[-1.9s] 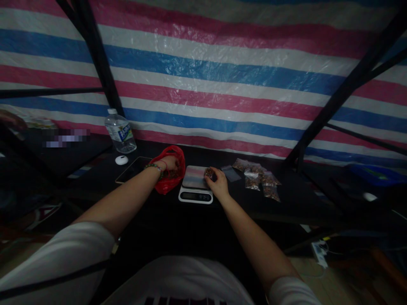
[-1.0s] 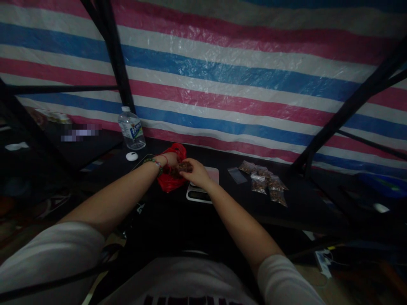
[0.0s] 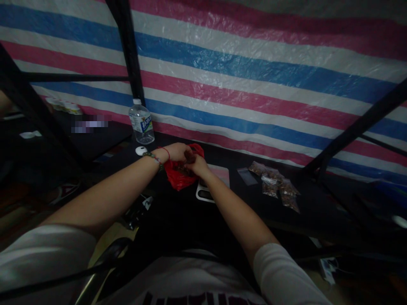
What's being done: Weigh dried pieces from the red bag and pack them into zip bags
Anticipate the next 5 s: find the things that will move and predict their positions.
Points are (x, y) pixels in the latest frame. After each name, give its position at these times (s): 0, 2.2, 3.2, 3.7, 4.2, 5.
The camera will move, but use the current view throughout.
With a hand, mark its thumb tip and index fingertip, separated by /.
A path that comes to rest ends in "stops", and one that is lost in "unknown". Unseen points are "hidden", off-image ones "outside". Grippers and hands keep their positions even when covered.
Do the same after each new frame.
small clear plastic cup: (190, 157) (223, 173) stops
left hand: (185, 161)/(193, 159) (190, 167)/(190, 166) (213, 170)/(217, 166) (193, 172)/(195, 172) (193, 171)/(196, 171) (197, 165)/(198, 163)
right hand: (185, 167)/(186, 160) (238, 181)/(238, 174) (239, 182)/(237, 175) stops

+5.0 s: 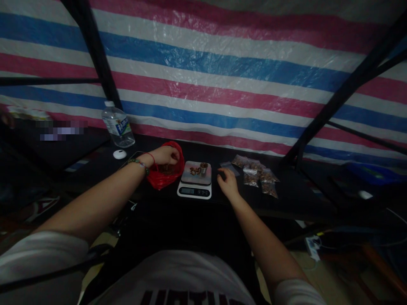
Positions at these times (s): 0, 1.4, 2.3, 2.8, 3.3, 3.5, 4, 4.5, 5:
red plastic bag: (166, 165) (163, 169) (152, 171) (154, 171) (155, 171) (156, 170) (157, 169) (161, 161) (161, 157)
left hand: (176, 163)/(179, 162) (148, 191)/(153, 192) (133, 187)/(139, 188) (137, 187)/(142, 189) (140, 186)/(145, 188) (142, 186)/(147, 188) (147, 183)/(153, 185) (158, 174)/(162, 174) (172, 167)/(174, 162)
right hand: (220, 176)/(217, 171) (178, 178)/(169, 177) (143, 187)/(140, 187) (150, 183)/(146, 182) (158, 174)/(154, 174) (159, 182)/(154, 178) (162, 175)/(158, 175) (169, 166)/(166, 164) (192, 163)/(189, 162)

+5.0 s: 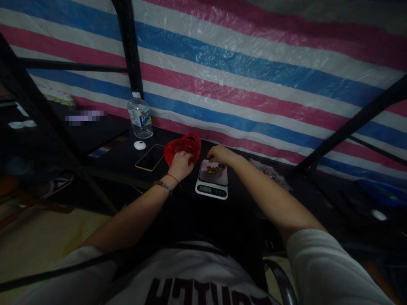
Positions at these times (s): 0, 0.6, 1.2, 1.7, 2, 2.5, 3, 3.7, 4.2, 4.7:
clear zip bag: (243, 172) (243, 172) (243, 172) (243, 172) (243, 172) (243, 171) (217, 170) (208, 181) (212, 175) (213, 175)
left hand: (192, 163)/(194, 158) (202, 164)/(206, 159) (189, 167)/(185, 164) (189, 167)/(183, 170) (189, 164)/(185, 164) (200, 174)/(199, 174) (211, 184)/(205, 161) (207, 190)/(210, 172) (205, 179)/(205, 165) (206, 179)/(204, 165)
right hand: (211, 161)/(207, 160) (211, 163)/(206, 163) (192, 155)/(188, 155) (181, 159)/(178, 159) (195, 150)/(188, 149) (243, 177)/(245, 178) (230, 174)/(224, 170) (213, 186)/(207, 184) (220, 181)/(216, 177) (220, 183)/(219, 171)

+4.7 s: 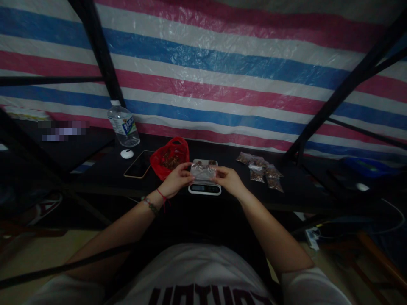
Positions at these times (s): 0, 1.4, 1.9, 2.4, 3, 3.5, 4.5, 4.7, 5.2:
small clear plastic cup: (212, 164) (213, 166) (211, 165) (206, 178) (205, 174) (232, 168) stops
clear zip bag: (203, 173) (193, 178) (192, 176) (195, 181) (193, 177) (183, 170) (190, 172) (192, 173) (193, 175)
left hand: (195, 178)/(193, 165) (198, 187)/(196, 169) (199, 185)/(196, 169) (204, 190)/(200, 172) (202, 183)/(196, 168) (189, 171)/(186, 162) (195, 178)/(194, 166) (197, 179)/(196, 167) (198, 180)/(197, 168)
right hand: (211, 180)/(208, 168) (212, 169)/(214, 159) (208, 170)/(210, 160) (203, 185)/(202, 177) (206, 181)/(201, 165) (229, 171)/(230, 164) (198, 170)/(193, 170) (202, 167)/(198, 167) (205, 173)/(200, 169)

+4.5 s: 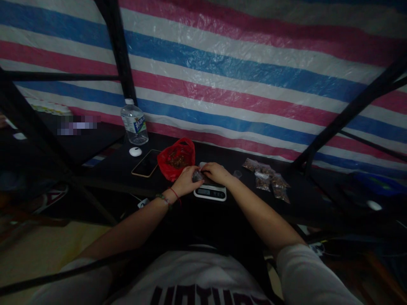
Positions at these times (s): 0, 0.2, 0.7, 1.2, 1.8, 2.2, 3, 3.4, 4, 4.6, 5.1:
portion of brown dried pieces: (209, 173) (209, 174) (209, 173) (208, 173) (202, 169) (204, 170) (209, 172) (209, 172) (209, 172) (209, 171) (210, 168)
right hand: (205, 174)/(200, 173) (209, 170)/(205, 171) (211, 177)/(207, 172) (213, 174)/(207, 173) (201, 164)/(198, 162) (198, 170)/(191, 169) (213, 191)/(210, 188) (214, 195)/(210, 195) (218, 173)/(216, 172) (214, 170)/(212, 169) (206, 172)/(206, 168)

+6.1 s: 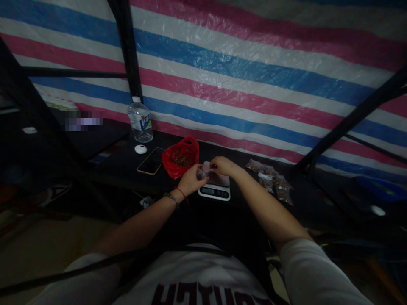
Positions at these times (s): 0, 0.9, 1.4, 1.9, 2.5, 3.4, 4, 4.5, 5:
clear zip bag: (202, 174) (201, 171) (201, 172) (202, 172) (202, 172) (195, 169) (200, 171) (194, 168) (195, 170)
portion of brown dried pieces: (211, 169) (205, 168) (201, 173) (201, 173) (201, 173) (194, 170) (199, 172) (194, 170) (195, 170)
left hand: (207, 178)/(204, 168) (206, 176)/(203, 166) (206, 176)/(203, 167) (206, 176)/(203, 167) (206, 178)/(204, 168) (199, 172)/(197, 165) (202, 177)/(203, 168) (197, 172)/(196, 166) (199, 173)/(197, 166)
right hand: (214, 170)/(210, 169) (212, 161)/(203, 160) (214, 172)/(212, 170) (219, 172)/(215, 171) (215, 169)/(211, 167) (206, 171)/(203, 171) (210, 168)/(205, 167) (208, 175)/(202, 173) (208, 172)/(202, 172)

